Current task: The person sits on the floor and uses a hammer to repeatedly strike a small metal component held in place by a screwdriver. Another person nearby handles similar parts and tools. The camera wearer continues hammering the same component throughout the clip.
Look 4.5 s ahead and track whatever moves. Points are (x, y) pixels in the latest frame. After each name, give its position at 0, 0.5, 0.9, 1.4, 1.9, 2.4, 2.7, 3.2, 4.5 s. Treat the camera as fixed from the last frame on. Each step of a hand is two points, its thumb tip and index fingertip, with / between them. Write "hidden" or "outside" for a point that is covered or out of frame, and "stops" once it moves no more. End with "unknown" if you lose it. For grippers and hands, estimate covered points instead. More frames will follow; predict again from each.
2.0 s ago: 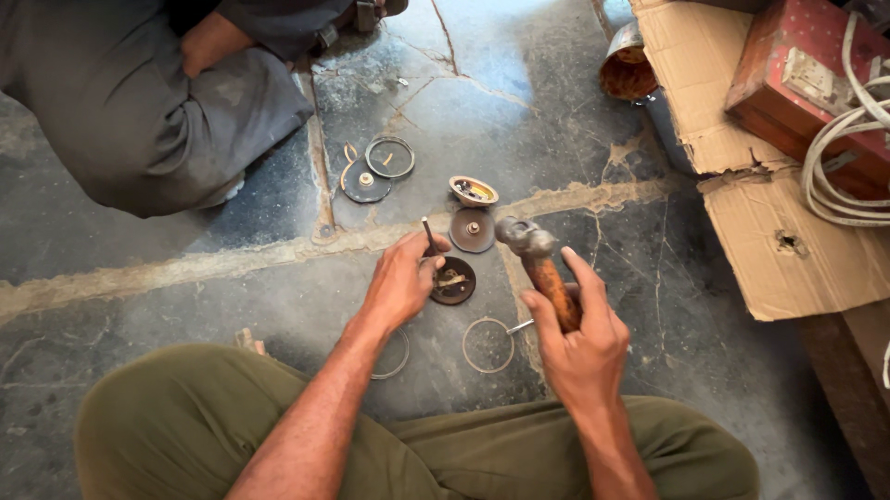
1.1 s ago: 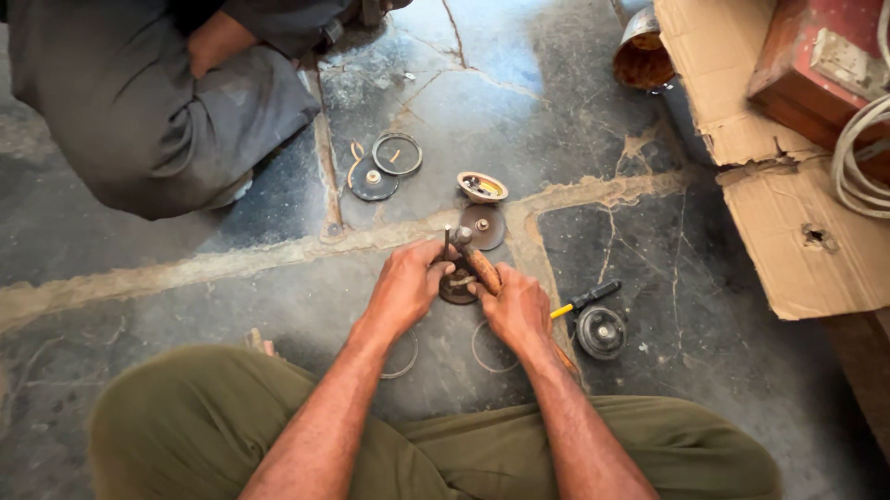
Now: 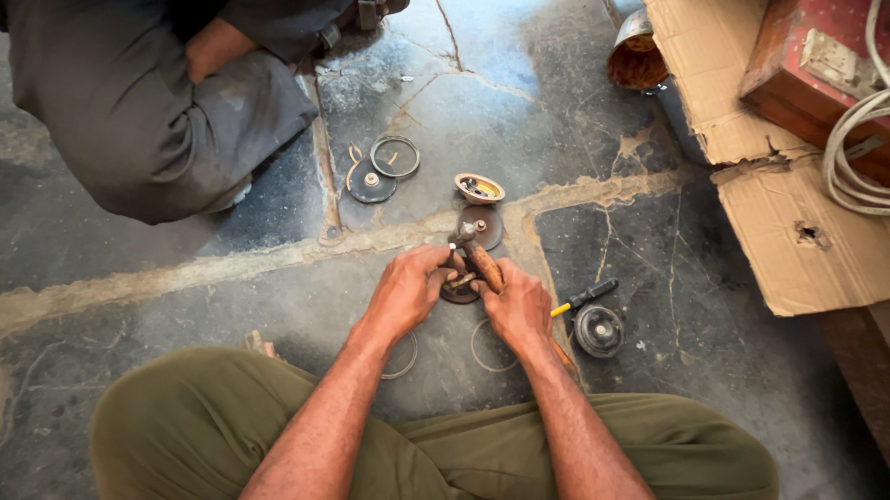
ball-peen hammer with wooden handle: (484, 264) (485, 260) (485, 259) (537, 261) (527, 271) (543, 263) (537, 265) (519, 273) (503, 277)
left hand: (448, 273)/(453, 263) (449, 271)/(451, 262) (448, 281)/(448, 272) (444, 283)/(456, 276) (459, 287)/(455, 278) stops
right hand: (474, 282)/(489, 273) (477, 282)/(491, 268) (476, 282)/(492, 268) (528, 285)/(545, 245) (524, 289)/(538, 253) (536, 282)/(554, 247) (531, 283)/(549, 249) (515, 291)/(534, 251) (501, 297)/(518, 249)

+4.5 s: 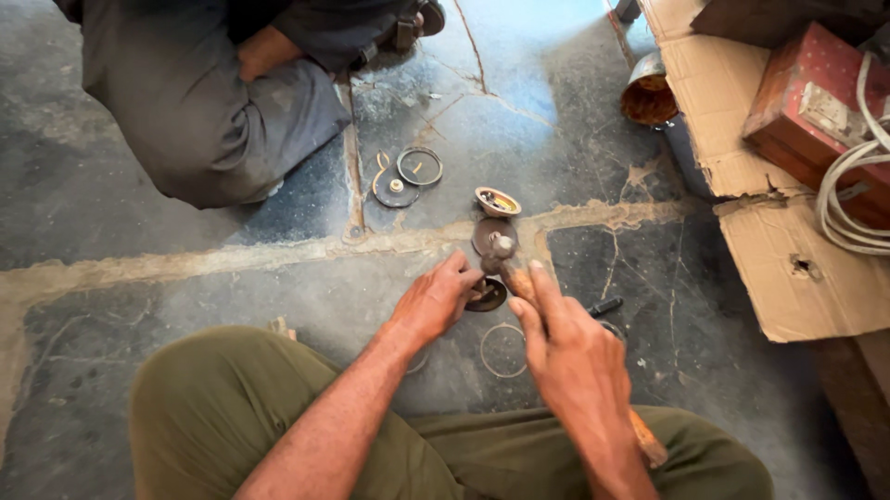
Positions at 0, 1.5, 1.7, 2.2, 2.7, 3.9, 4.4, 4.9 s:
ball-peen hammer with wooden handle: (521, 285) (553, 279) (532, 284) (522, 292) (580, 287) (552, 284) (553, 283) (542, 287)
left hand: (470, 291)/(479, 281) (480, 294)/(479, 286) (475, 290)/(483, 285) (478, 291)/(477, 291) (476, 292)/(486, 283) (488, 290)/(486, 282) stops
right hand: (519, 304)/(537, 260) (547, 292)/(567, 253) (527, 303)/(546, 260) (518, 312)/(534, 270) (561, 300)/(590, 260) (545, 297)/(568, 260) (547, 296)/(568, 258) (537, 305)/(556, 260)

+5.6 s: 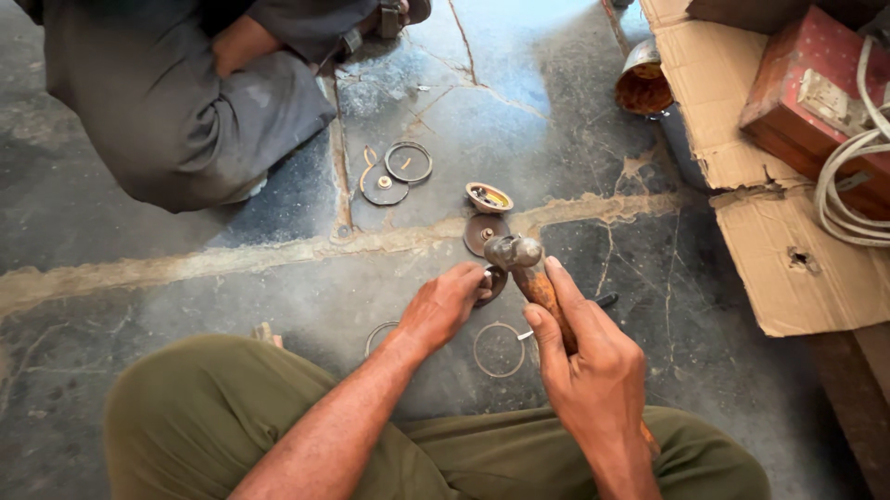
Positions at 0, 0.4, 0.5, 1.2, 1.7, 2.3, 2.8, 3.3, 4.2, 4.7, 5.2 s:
ball-peen hammer with wooden handle: (537, 287) (531, 287) (521, 291) (542, 286) (551, 286) (534, 287) (538, 287) (536, 288) (564, 289) (559, 279) (556, 281)
thin metal punch: (485, 279) (486, 280) (486, 280) (484, 280) (471, 260) (470, 258) (474, 261) (476, 264) (486, 277) (480, 267) (472, 259)
right hand: (531, 308)/(554, 258) (524, 310)/(542, 262) (516, 314)/(532, 268) (533, 308)/(549, 269) (544, 301)/(564, 261) (529, 305)/(548, 263) (532, 304)/(552, 263) (528, 304)/(549, 263) (552, 311)/(580, 267) (552, 296)/(575, 256) (547, 293)/(570, 258)

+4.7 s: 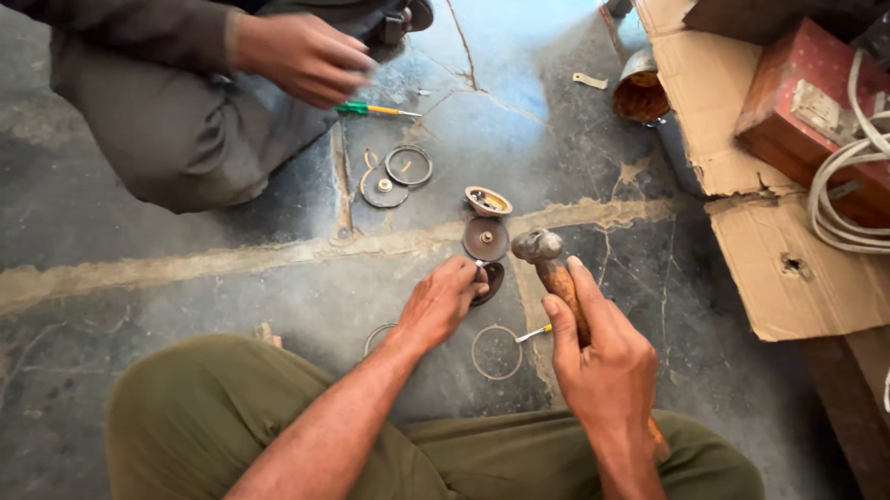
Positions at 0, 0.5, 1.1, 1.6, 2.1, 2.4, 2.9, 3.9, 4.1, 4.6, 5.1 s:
ball-peen hammer with wooden handle: (558, 282) (554, 284) (561, 281) (562, 281) (557, 282) (531, 288) (521, 292) (556, 282) (556, 282) (516, 292) (528, 290)
right hand: (551, 299)/(573, 259) (546, 296)/(568, 262) (553, 296)/(575, 264) (553, 297)/(577, 263) (552, 297)/(574, 262) (524, 306)/(545, 264) (521, 308)/(538, 270) (546, 296)/(571, 258) (546, 295)/(570, 258) (508, 308)/(529, 268) (523, 308)/(545, 264)

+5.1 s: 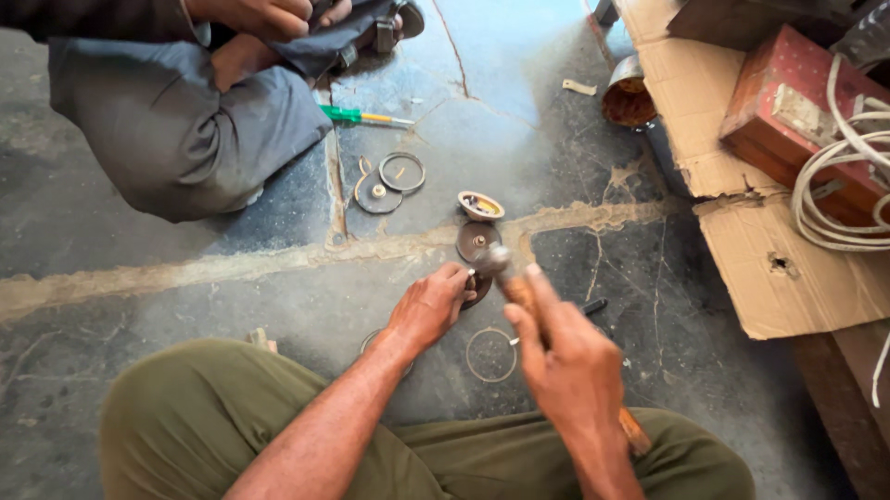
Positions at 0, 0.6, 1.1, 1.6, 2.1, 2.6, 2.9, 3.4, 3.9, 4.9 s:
ball-peen hammer with wooden handle: (519, 292) (528, 287) (530, 288) (514, 291) (510, 293) (536, 287) (530, 289) (523, 292) (508, 292) (528, 286)

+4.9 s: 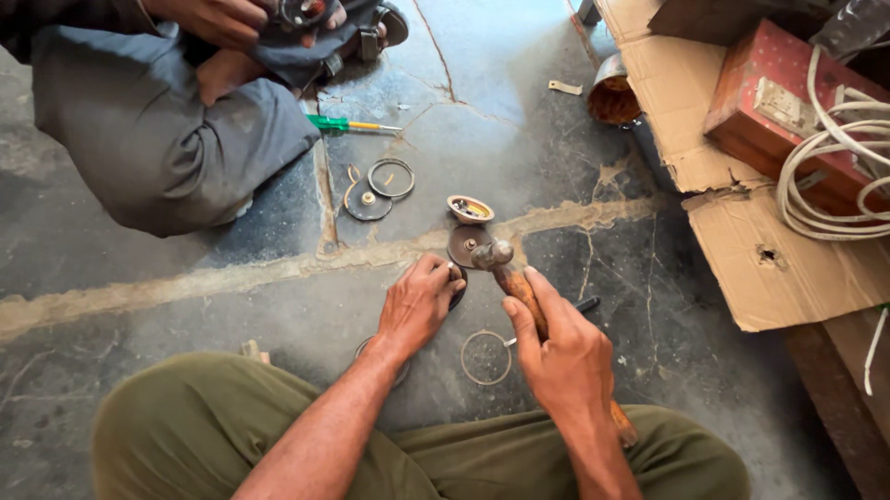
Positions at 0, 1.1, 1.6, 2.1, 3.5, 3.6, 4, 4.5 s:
ball-peen hammer with wooden handle: (517, 287) (493, 294) (491, 305) (523, 282) (546, 287) (513, 280) (521, 284) (526, 280)
right hand: (511, 303)/(529, 268) (488, 309)/(507, 271) (485, 316)/(504, 282) (516, 297)/(538, 260) (535, 304)/(563, 260) (505, 300)/(525, 262) (516, 299)/(535, 261) (522, 298)/(542, 256)

